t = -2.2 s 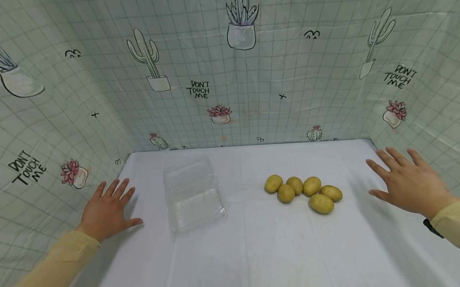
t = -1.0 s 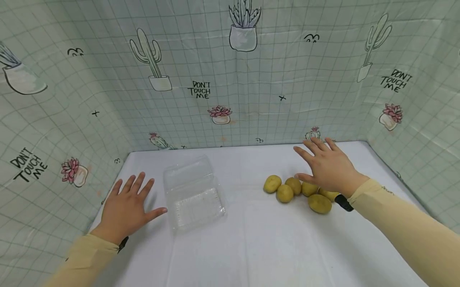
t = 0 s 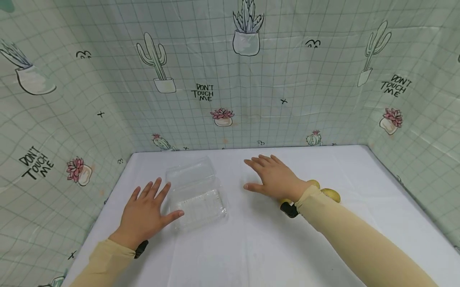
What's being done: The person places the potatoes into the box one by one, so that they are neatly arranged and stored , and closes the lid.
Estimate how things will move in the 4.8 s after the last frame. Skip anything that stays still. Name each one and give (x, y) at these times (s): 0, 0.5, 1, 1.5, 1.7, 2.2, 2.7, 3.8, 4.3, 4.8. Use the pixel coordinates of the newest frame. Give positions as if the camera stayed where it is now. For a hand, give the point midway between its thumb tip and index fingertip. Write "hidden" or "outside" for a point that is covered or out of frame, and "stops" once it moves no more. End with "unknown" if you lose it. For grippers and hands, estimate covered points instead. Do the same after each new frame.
clear plastic clamshell box: (195, 196) (195, 196) (195, 194) (196, 194) (198, 194) (216, 195) (236, 194) stops
left hand: (179, 197) (181, 205) (182, 208) (184, 209) (186, 208) (203, 207) (222, 205) stops
right hand: (247, 173) (225, 188) (222, 196) (222, 196) (225, 196) (242, 199) (261, 201) (264, 202) (298, 195) (319, 203)

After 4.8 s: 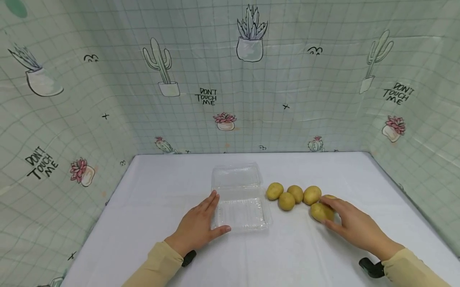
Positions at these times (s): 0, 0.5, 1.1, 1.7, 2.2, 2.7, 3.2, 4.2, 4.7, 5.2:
yellow potato: (321, 212) (321, 213) (318, 215) (317, 217) (317, 216) (317, 217) (314, 215) (260, 194) (240, 203) (237, 209)
right hand: (321, 209) (318, 212) (313, 214) (314, 215) (313, 215) (314, 215) (311, 213) (259, 194) (241, 201) (239, 206)

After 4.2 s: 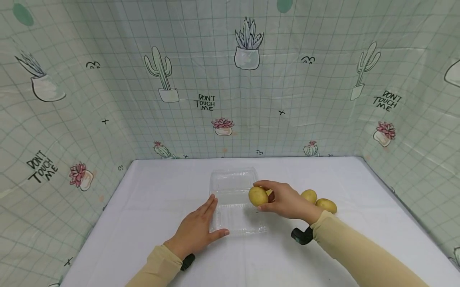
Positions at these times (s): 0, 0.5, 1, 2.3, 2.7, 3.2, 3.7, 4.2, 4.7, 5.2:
yellow potato: (258, 196) (238, 205) (235, 212) (225, 210) stops
right hand: (257, 197) (238, 204) (237, 210) (228, 208) (226, 208) (228, 208) (229, 209) (228, 208) (233, 205) (275, 196)

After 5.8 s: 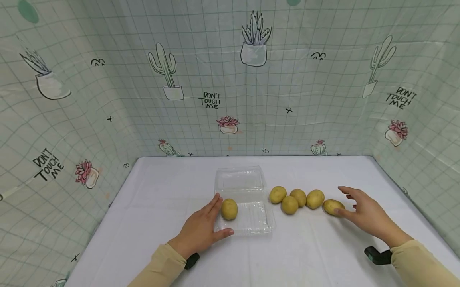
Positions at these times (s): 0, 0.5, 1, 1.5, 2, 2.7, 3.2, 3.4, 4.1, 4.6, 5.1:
yellow potato: (333, 207) (334, 208) (332, 210) (332, 210) (332, 210) (333, 210) (333, 210) (333, 210) (335, 208) (309, 195) (270, 194)
right hand: (335, 198) (333, 205) (331, 208) (330, 208) (331, 209) (330, 209) (330, 210) (330, 209) (333, 207) (308, 195) (271, 195)

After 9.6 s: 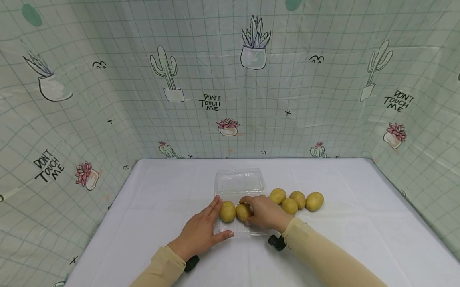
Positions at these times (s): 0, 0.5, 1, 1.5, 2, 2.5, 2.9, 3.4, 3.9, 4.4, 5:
right hand: (244, 212) (244, 212) (244, 212) (246, 212) (268, 201) (314, 196) (318, 197) (312, 199) (311, 199) (314, 200) (304, 195)

